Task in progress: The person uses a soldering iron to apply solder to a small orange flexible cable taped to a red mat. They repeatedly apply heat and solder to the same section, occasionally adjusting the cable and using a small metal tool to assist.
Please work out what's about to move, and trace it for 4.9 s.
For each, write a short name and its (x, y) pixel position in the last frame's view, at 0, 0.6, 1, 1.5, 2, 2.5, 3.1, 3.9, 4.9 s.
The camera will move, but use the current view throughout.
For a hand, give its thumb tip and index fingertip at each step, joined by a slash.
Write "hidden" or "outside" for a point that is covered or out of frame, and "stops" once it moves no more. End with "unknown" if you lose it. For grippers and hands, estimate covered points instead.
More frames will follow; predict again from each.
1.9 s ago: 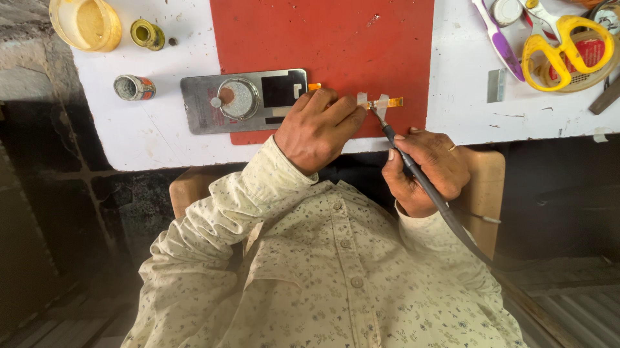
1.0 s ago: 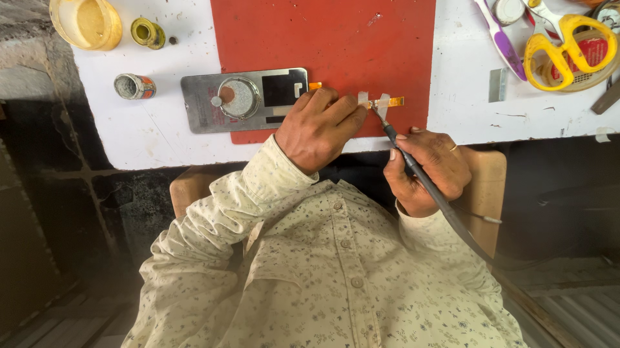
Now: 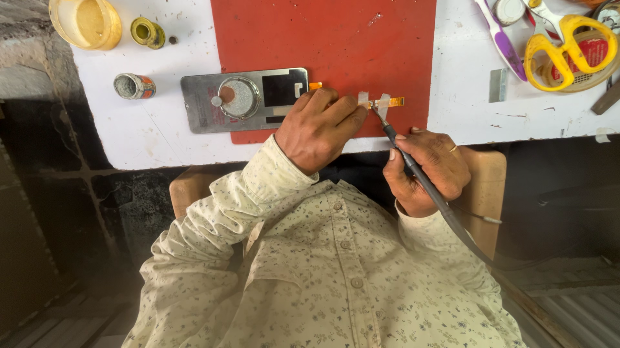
black soldering iron: (419, 173) (419, 173) (419, 173) (419, 174) (419, 174) (428, 172) (444, 166) (464, 40) (463, 38)
left hand: (351, 119)/(360, 107) (349, 122)/(361, 107) (348, 117)/(368, 99) (345, 118)/(370, 99) (346, 115)/(368, 98) (346, 115)/(369, 98) (345, 116)/(365, 99) (350, 108)/(360, 97) (346, 103)/(353, 96)
right hand: (392, 145)/(399, 138) (392, 145)/(399, 137) (393, 144)/(400, 138) (391, 146)/(398, 138) (393, 144)/(400, 138) (400, 144)/(408, 137) (416, 142)/(426, 132) (486, 37)/(452, 32) (509, 117)/(518, 110)

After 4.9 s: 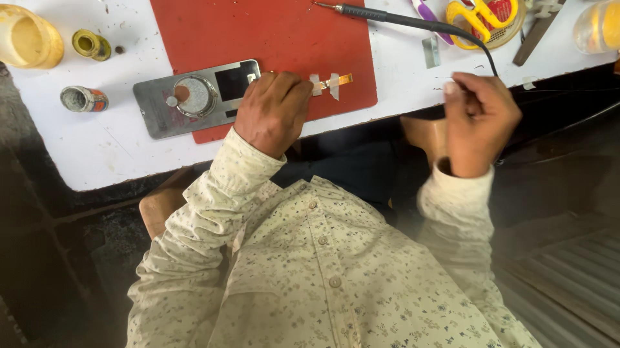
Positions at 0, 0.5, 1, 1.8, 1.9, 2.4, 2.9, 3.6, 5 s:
small metal razor blade: (431, 52) (419, 64) (416, 72) (331, 92) (330, 92) (330, 91) (330, 90) (330, 89) (404, 55)
left hand: (303, 95)/(308, 87) (307, 91)/(311, 85) (309, 89)/(311, 83) (308, 95)/(313, 87) (308, 95)/(313, 87) (308, 94)/(314, 86) (313, 94)/(320, 82) (316, 89)/(318, 78) (315, 101)/(310, 96)
right hand: (451, 87)/(457, 80) (421, 77)/(438, 70) (412, 81)/(423, 65) (343, 100)/(343, 82) (342, 99)/(342, 81) (342, 100)/(342, 82) (340, 98)/(338, 83) (339, 98)/(337, 85) (376, 94)/(380, 83)

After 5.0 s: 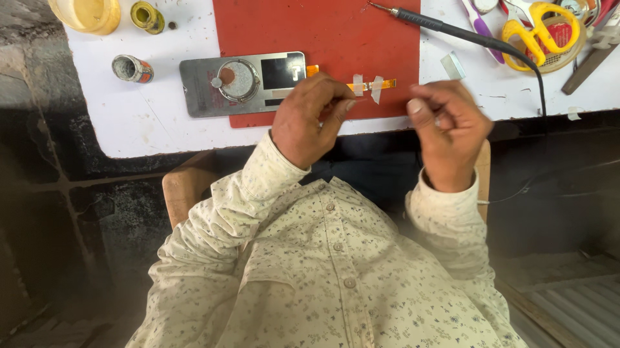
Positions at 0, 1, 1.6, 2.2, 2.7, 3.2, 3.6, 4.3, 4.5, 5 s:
black soldering iron: (443, 27) (443, 27) (443, 28) (406, 115) (443, 136) (511, 97) (484, 108) (454, 122) (453, 123) (406, 127)
left hand: (351, 103)/(347, 97) (347, 102)/(344, 98) (346, 103)/(341, 98) (445, 158)/(450, 154) (461, 185)/(464, 189) (351, 102)/(349, 99) (352, 100)/(351, 98) (353, 98)/(349, 97) (353, 98)/(350, 97) (373, 152)/(379, 144)
right hand: (412, 103)/(418, 93) (503, 64)/(506, 72) (474, 66)/(495, 44) (439, 128)/(457, 120) (461, 169)/(473, 132) (554, 157)/(517, 107) (493, 135)/(485, 103) (423, 114)/(432, 95) (422, 114)/(431, 97) (381, 126)/(401, 116)

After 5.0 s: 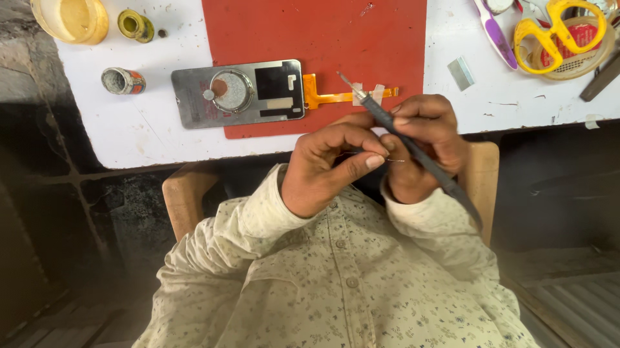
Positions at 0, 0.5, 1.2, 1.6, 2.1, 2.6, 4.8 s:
black soldering iron: (407, 141) (336, 133) (308, 148) (312, 148) (316, 149) (317, 148) (317, 157)
small metal razor blade: (461, 73) (461, 73) (460, 64) (448, 50) outside (401, 7) hidden
thin solder wire: (394, 160) (352, 138) (327, 160) (332, 160) (337, 163) (340, 163) (343, 169)
left hand: (374, 161)/(381, 154) (334, 148)/(339, 137) (316, 166)/(319, 157) (319, 166)/(322, 157) (324, 168)/(327, 158) (326, 167)/(331, 158) (330, 173)/(333, 166)
right hand: (383, 134)/(404, 123) (325, 188)/(350, 125) (457, 72)/(475, 66) (448, 58)/(464, 50) outside (407, 7)/outside outside

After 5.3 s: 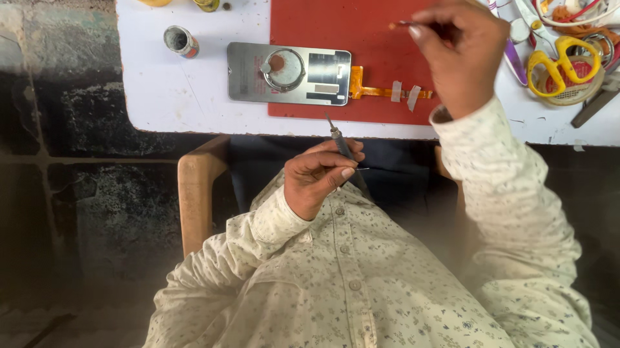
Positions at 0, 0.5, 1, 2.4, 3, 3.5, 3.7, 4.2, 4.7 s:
black soldering iron: (346, 152) (343, 152) (347, 154) (355, 159) (355, 159) (356, 159) (355, 159) (356, 159) hidden
small metal razor blade: (405, 24) outside hidden (419, 92) stops
thin solder wire: (361, 169) (359, 169) (363, 172) (370, 177) (370, 178) (370, 179) (371, 179) (371, 180) hidden
left hand: (349, 171)/(354, 164) (347, 172)/(351, 165) (351, 174)/(356, 167) (357, 178)/(362, 171) stops
right hand: (414, 23)/(415, 12) outside unknown

